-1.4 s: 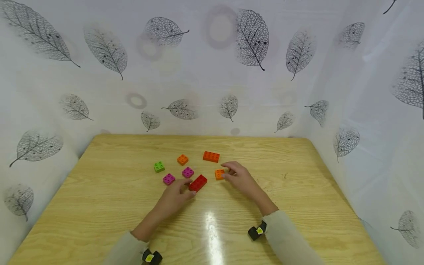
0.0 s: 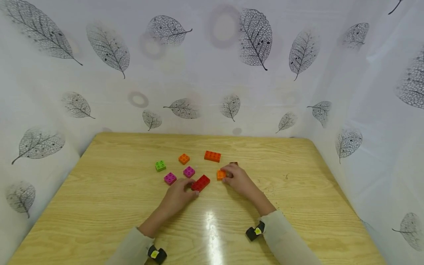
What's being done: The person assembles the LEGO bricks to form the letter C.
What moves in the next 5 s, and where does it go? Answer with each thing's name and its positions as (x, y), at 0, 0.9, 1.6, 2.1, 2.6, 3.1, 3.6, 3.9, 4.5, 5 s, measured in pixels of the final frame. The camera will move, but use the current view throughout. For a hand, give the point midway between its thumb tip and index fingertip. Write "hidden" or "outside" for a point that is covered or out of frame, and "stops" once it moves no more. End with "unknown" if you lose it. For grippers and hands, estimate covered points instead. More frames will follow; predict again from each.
long red brick: (201, 183) (205, 189) (208, 192) (210, 195) stops
square orange brick: (221, 175) (225, 182) (227, 189) (225, 191) (222, 193) stops
left hand: (197, 188) (199, 190) (201, 192) (203, 194) (205, 194) (205, 194) (205, 194) (205, 194) (203, 193) (179, 177)
right hand: (220, 175) (224, 183) (226, 188) (224, 192) (220, 194) stops

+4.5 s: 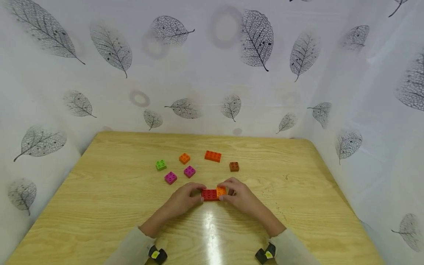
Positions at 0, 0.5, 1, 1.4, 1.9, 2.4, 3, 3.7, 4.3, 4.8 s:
square magenta brick: (171, 177) (171, 177) (171, 177) (172, 177) (182, 182) (196, 188) (202, 192) stops
left hand: (204, 193) (179, 176) (171, 174) (172, 176) (184, 182) (198, 189) (203, 192) (205, 192) (205, 190) (195, 176)

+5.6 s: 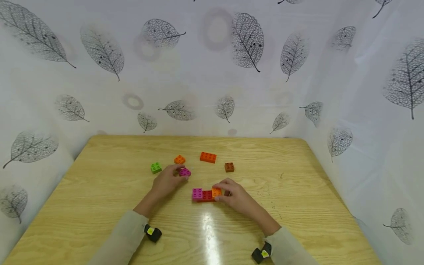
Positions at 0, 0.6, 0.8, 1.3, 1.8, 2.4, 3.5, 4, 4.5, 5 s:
square magenta brick: (185, 173) (185, 175) (186, 177) (193, 183) (196, 189) (196, 189) (196, 190) stops
left hand: (186, 172) (186, 175) (187, 176) (195, 184) (196, 191) (198, 191) (198, 191) (180, 177) (159, 166) (156, 165)

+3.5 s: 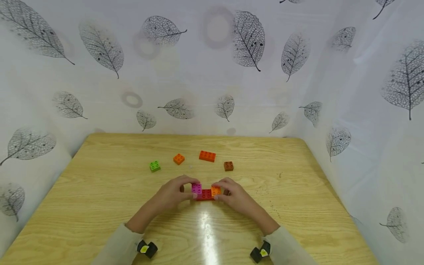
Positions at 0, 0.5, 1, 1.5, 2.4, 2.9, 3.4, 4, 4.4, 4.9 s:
square green brick: (154, 166) (154, 166) (154, 166) (154, 164) (157, 168) (168, 173) (182, 177) (194, 184) (196, 187) (196, 187)
left hand: (198, 189) (179, 176) (158, 165) (156, 163) (159, 166) (169, 172) (184, 178) (196, 185) stops

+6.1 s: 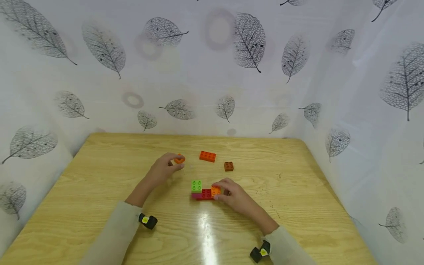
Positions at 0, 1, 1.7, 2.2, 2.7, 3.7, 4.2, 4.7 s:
square orange brick: (179, 160) (179, 158) (180, 160) (184, 165) (191, 173) (196, 182) stops
left hand: (183, 162) (181, 158) (180, 160) (185, 164) (192, 173) (198, 183) stops

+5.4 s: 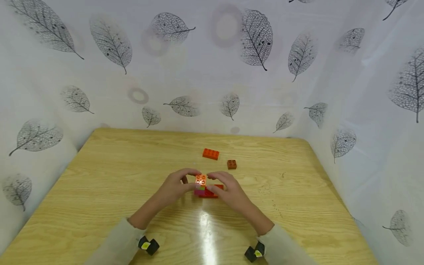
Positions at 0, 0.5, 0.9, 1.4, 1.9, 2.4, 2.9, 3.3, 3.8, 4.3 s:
right hand: (206, 182) (202, 182) (202, 181) (202, 182) (202, 181) (209, 174) (215, 157) (212, 151) (210, 154) (210, 156)

